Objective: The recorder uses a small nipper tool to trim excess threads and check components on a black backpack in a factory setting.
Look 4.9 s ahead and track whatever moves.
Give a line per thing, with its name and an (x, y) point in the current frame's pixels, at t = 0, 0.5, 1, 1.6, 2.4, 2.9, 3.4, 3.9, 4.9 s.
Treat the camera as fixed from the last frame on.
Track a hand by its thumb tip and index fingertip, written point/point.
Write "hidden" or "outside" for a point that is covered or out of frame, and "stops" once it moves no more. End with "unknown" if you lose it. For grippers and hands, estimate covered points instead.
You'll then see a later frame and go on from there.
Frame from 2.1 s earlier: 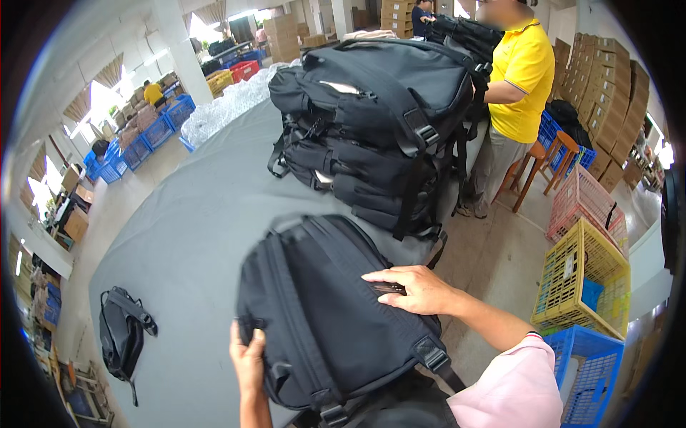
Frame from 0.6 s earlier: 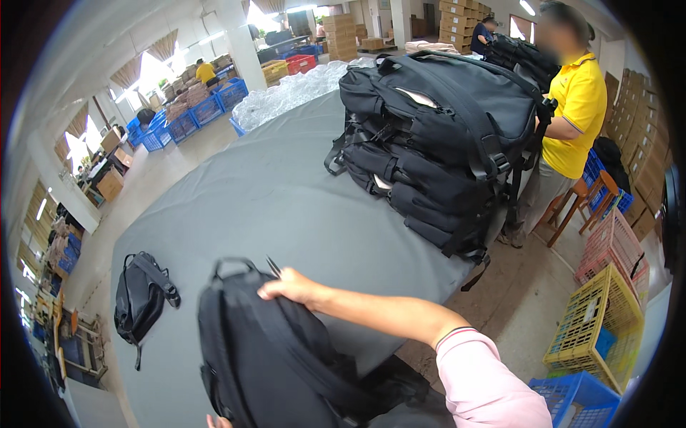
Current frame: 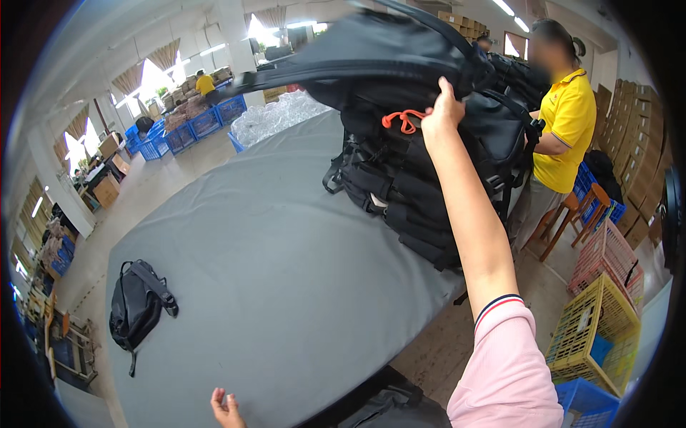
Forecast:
black backpack: (386, 59) (425, 103) (412, 95) stops
black backpack: (136, 305) (136, 305) (136, 305) (139, 304) (239, 372) (297, 393) (298, 386) (302, 376) (295, 370)
thread nippers with orange cord: hidden hidden (286, 288) (279, 291) (301, 301) (358, 360) (347, 342) (279, 309) (281, 292)
left hand: (228, 397)/(216, 389) (260, 400)/(256, 393) (232, 372)/(222, 362) (155, 323)/(152, 320) (332, 426)/(328, 420) (339, 406)/(323, 381) (256, 343)/(253, 332) (260, 306)/(265, 314) (257, 310)/(262, 313)
right hand: (439, 78)/(450, 94) (452, 103)/(444, 108) (280, 290)/(281, 294) (273, 292)/(279, 292) (293, 307)/(297, 308) (345, 371)/(348, 362) (332, 347)/(338, 341) (275, 320)/(276, 316) (275, 303)/(277, 305)

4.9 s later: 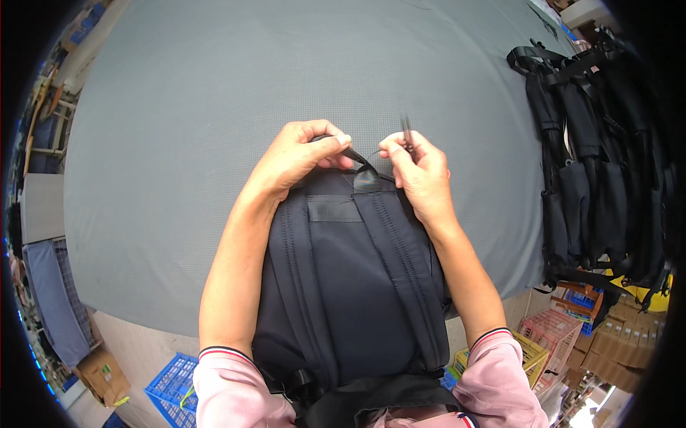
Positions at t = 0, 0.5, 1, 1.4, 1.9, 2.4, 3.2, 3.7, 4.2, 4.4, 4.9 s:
black backpack: (352, 280) (350, 278) (348, 278) (347, 279) (344, 278) (341, 278) (341, 276) (341, 276) (341, 279) (339, 278) (331, 281)
thread nippers with orange cord: (408, 137) (394, 175) (393, 172) (380, 170) (381, 168) (373, 164) (374, 162) (374, 162) (380, 183) (412, 178) (397, 162)
left hand: (348, 139)/(349, 148) (338, 150)/(345, 144) (340, 149)/(346, 143) (344, 148)/(348, 147) (356, 135)/(345, 143) (351, 133)/(348, 141) (344, 126)/(352, 137) (347, 130)/(353, 139) (339, 127)/(345, 131) (337, 128)/(336, 121) (273, 161)/(280, 157)
right hand: (385, 146)/(383, 149) (394, 182)/(393, 164) (390, 175)/(390, 164) (367, 175)/(365, 160) (389, 172)/(386, 158) (388, 170)/(383, 157) (389, 167)/(381, 154) (392, 167)/(381, 154) (387, 191)/(387, 175) (394, 183)/(395, 165) (386, 172)/(388, 155)

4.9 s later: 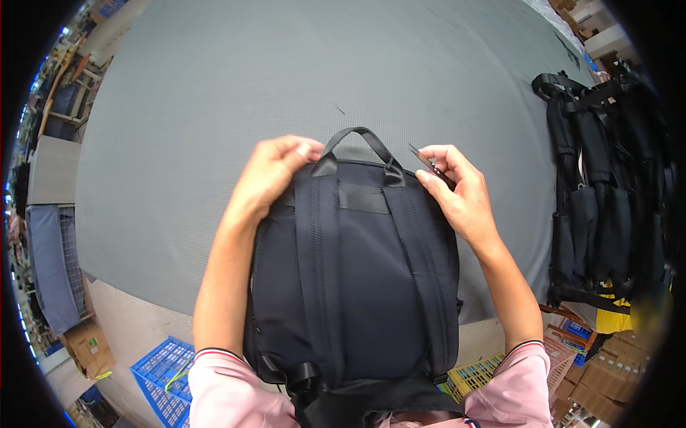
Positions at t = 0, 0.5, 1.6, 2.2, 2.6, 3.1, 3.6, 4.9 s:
black backpack: (354, 273) (351, 269) (352, 269) (349, 266) (347, 267) (347, 268) (353, 272) (372, 351)
thread nippers with orange cord: (431, 166) (383, 137) (384, 134) (369, 148) (369, 148) (369, 144) (430, 196) (473, 331)
left hand: (312, 149)/(318, 147) (336, 165)/(338, 156) (351, 172)/(353, 166) (341, 159)/(349, 149) (341, 162)/(347, 149) (342, 159)/(347, 135) (339, 184)/(336, 177) (418, 302)/(439, 289)
right hand: (420, 173)/(423, 158) (370, 147)/(376, 127) (385, 141)/(375, 130) (381, 154)/(376, 139) (376, 152)/(372, 139) (369, 147)/(368, 135) (416, 199)/(431, 195) (460, 333)/(487, 315)

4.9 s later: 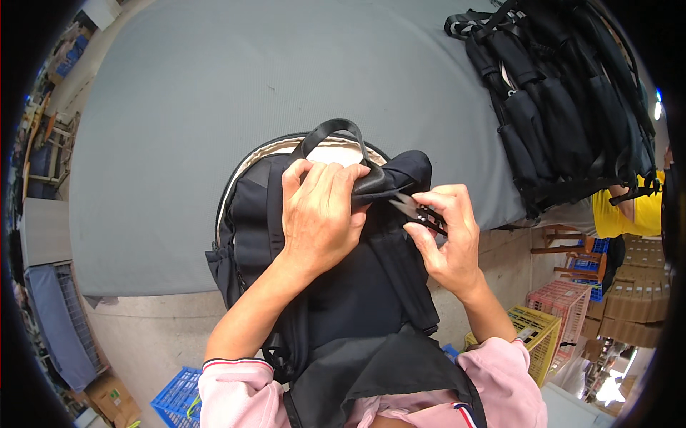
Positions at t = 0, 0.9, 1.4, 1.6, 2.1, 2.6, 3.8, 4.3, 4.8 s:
black backpack: (327, 257) (329, 238) (330, 237) (332, 238) (331, 234) (331, 233) (329, 232) (332, 226) (332, 223)
thread nippers with orange cord: (420, 214) (366, 151) (391, 181) (360, 183) (409, 171) (379, 178) (386, 184) (386, 182) (376, 177)
left hand: (359, 203)/(363, 173) (358, 199)/(349, 166) (350, 198)/(350, 176) (354, 191)/(350, 173) (353, 189)/(347, 168) (353, 190)/(349, 166) (353, 189)/(347, 164) (342, 168)/(336, 173) (334, 151)/(326, 158)
right hand: (409, 222)/(424, 191) (358, 175)/(361, 167) (373, 190)/(377, 173) (360, 188)/(363, 174) (396, 179)/(405, 170) (385, 188)/(390, 169) (387, 190)/(392, 179) (386, 188)/(393, 180) (379, 182)/(386, 171)

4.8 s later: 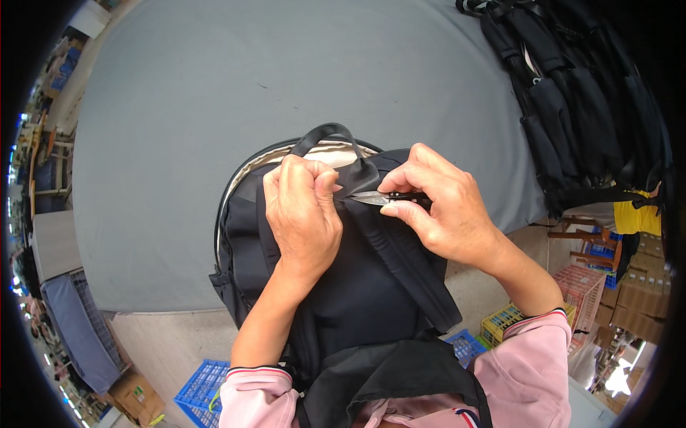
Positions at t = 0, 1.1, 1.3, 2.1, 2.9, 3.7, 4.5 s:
black backpack: (336, 255) (324, 249) (316, 249) (317, 238) (291, 243) (301, 247) (294, 250)
thread nippers with orange cord: (386, 198) (367, 171) (353, 166) (319, 137) (262, 140) (259, 132) (270, 182)
left hand: (334, 169)/(325, 178) (330, 197)/(288, 116) (319, 192)/(271, 118) (273, 183)/(236, 148) (259, 210)/(224, 173) (262, 233)/(238, 208) (262, 223)/(245, 197)
right hand: (389, 204)/(397, 190) (360, 175)/(352, 148) (353, 162)/(345, 149) (323, 141)/(325, 130) (261, 140)/(251, 120) (253, 148)/(265, 144) (282, 178)/(266, 168)

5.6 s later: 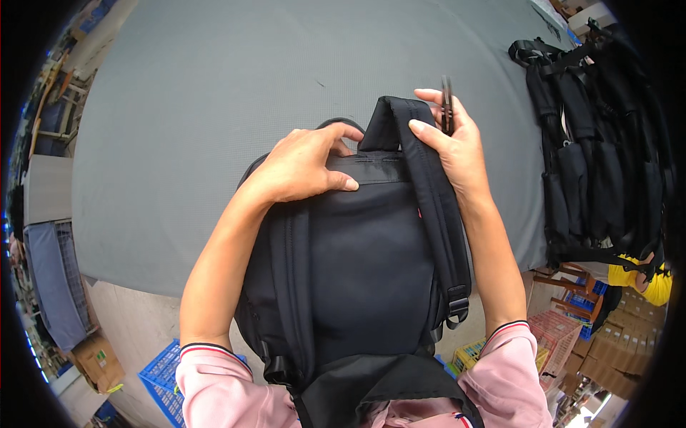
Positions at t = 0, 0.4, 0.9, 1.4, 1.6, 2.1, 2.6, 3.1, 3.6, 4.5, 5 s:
black backpack: (352, 257) (353, 250) (353, 245) (353, 243) (352, 243) (350, 245) (339, 250) (339, 246) (327, 256) (319, 281) (318, 311)
thread nippers with orange cord: (447, 107) (415, 129) (398, 165) (381, 162) (381, 163) (387, 160) (389, 188) (485, 217) (432, 201) (317, 304) (309, 197)
left hand: (348, 185)/(353, 136) (348, 193)/(361, 147) (351, 146)/(348, 145) (357, 140)/(346, 141) (358, 138)/(346, 142) (338, 107)/(335, 119) (295, 226)/(266, 235) (273, 102)/(275, 124) (239, 120)/(262, 137) (254, 269)/(274, 262) (320, 361)/(311, 346)
right hand: (413, 123)/(417, 94) (415, 133)/(416, 119) (393, 174)/(401, 157) (385, 175)/(391, 157) (388, 175)/(392, 158) (391, 170)/(394, 157) (389, 183)/(374, 164) (467, 228)/(462, 191) (403, 203)/(388, 193) (308, 302)/(273, 277) (265, 219)/(260, 190)

